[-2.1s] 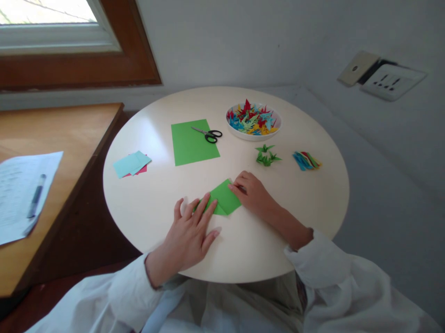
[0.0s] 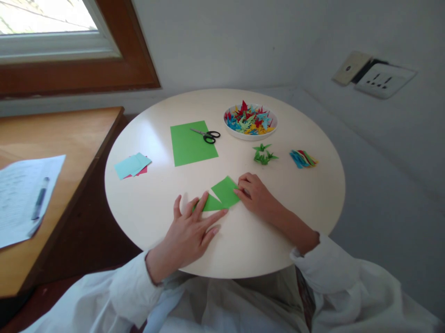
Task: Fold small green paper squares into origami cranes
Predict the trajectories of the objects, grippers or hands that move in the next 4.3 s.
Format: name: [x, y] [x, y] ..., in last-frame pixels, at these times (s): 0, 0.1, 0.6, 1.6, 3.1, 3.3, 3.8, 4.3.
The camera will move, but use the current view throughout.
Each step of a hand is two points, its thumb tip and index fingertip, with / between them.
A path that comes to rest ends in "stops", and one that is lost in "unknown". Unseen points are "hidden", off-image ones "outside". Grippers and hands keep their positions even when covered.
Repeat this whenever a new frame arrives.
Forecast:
small flat green paper square: [227, 192] [226, 192] [225, 190] [224, 190] [210, 152] [198, 159] stops
right hand: [236, 190]/[238, 196] [236, 190]/[239, 196] [235, 187]/[238, 193] [235, 186]/[236, 192] [224, 153]/[222, 145] [224, 156]/[225, 146] [229, 172]/[236, 148] [232, 176]/[229, 161]

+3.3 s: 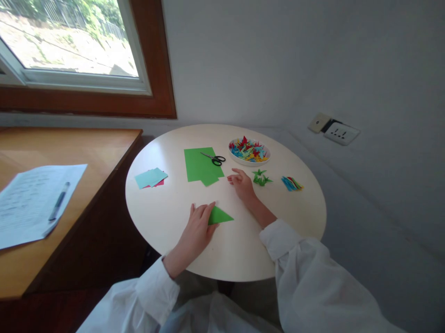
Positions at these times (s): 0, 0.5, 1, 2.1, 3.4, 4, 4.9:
folded green origami paper: [218, 216] [218, 216] [216, 215] [228, 178] [237, 199] stops
left hand: [215, 222]/[217, 203] [213, 221]/[216, 203] [211, 222]/[213, 224] [226, 179]/[221, 179] [232, 203]/[229, 208] stops
right hand: [230, 176]/[231, 169] [235, 189]/[240, 171] [238, 193]/[235, 180] [233, 180]/[234, 179] [243, 195]/[242, 201] [242, 196]/[240, 197] [241, 195]/[239, 198]

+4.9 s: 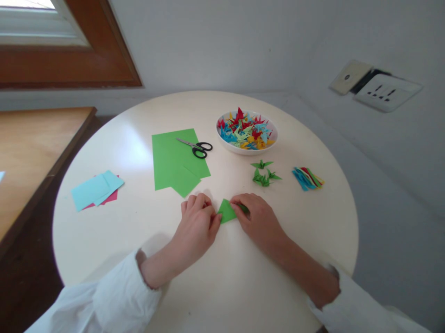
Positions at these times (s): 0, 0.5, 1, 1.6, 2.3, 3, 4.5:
left hand: [219, 214]/[215, 226] [218, 214]/[215, 224] [218, 215]/[215, 222] [218, 215]/[226, 202] stops
right hand: [233, 204]/[230, 207] [232, 204]/[230, 207] [232, 204]/[230, 206] [232, 204]/[229, 206] [233, 203]/[230, 205] [228, 210]/[229, 204] [223, 244]/[212, 227]

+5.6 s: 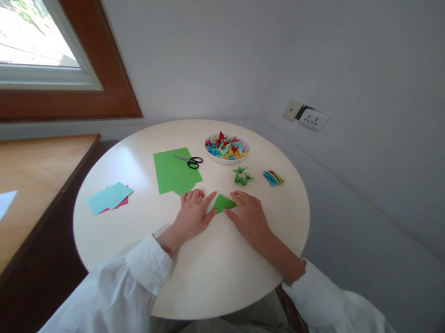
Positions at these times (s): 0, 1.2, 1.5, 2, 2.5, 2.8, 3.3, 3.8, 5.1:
folded green origami paper: [223, 203] [221, 206] [223, 206] [222, 193] [211, 185] [209, 184] [209, 179] [208, 184] [209, 184]
left hand: [214, 211]/[216, 194] [216, 207]/[220, 201] [219, 211]/[221, 207] [214, 198]/[214, 197] [200, 191]/[201, 189] [197, 189]/[199, 188] [200, 185]/[199, 186] [202, 188]/[201, 186] [209, 188]/[206, 189]
right hand: [227, 207]/[229, 195] [224, 211]/[221, 206] [224, 211]/[219, 202] [239, 189]/[228, 185] [223, 179]/[216, 180] [219, 184]/[214, 184] [216, 184]/[215, 184] [211, 189]/[213, 191] [210, 190]/[211, 189]

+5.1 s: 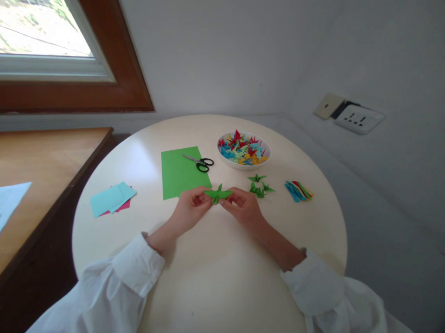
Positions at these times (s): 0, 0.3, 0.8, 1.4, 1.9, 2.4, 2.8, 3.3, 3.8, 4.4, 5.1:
left hand: [218, 200]/[215, 200] [219, 199]/[212, 206] [217, 198]/[212, 202] [220, 202]/[215, 202] [218, 198]/[212, 201] [221, 200]/[214, 201] [221, 203]/[210, 203] [220, 199]/[213, 192] [216, 197]/[213, 195] [216, 196]/[210, 194] [215, 192]/[205, 191]
right hand: [219, 201]/[220, 200] [218, 201]/[215, 198] [216, 198]/[218, 200] [217, 198]/[217, 199] [216, 200]/[214, 199] [225, 194]/[226, 182] [219, 198]/[218, 187] [219, 196]/[219, 188] [219, 195]/[219, 195] stops

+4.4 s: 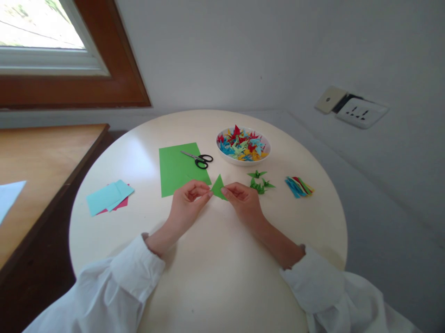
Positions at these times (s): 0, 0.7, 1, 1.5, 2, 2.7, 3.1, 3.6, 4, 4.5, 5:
folded green origami paper: [218, 188] [217, 187] [217, 187] [216, 188] [216, 190] [218, 189] [220, 190] [219, 189] [220, 195] [212, 197] [213, 196]
left hand: [215, 194]/[209, 191] [214, 189]/[204, 188] [213, 190]/[204, 188] [215, 193]/[206, 190] [215, 193]/[206, 192] [216, 192]/[213, 193] [219, 195]/[216, 196] [220, 196]/[212, 203] [219, 197]/[214, 203] [212, 190]/[208, 195] [221, 195]/[210, 190]

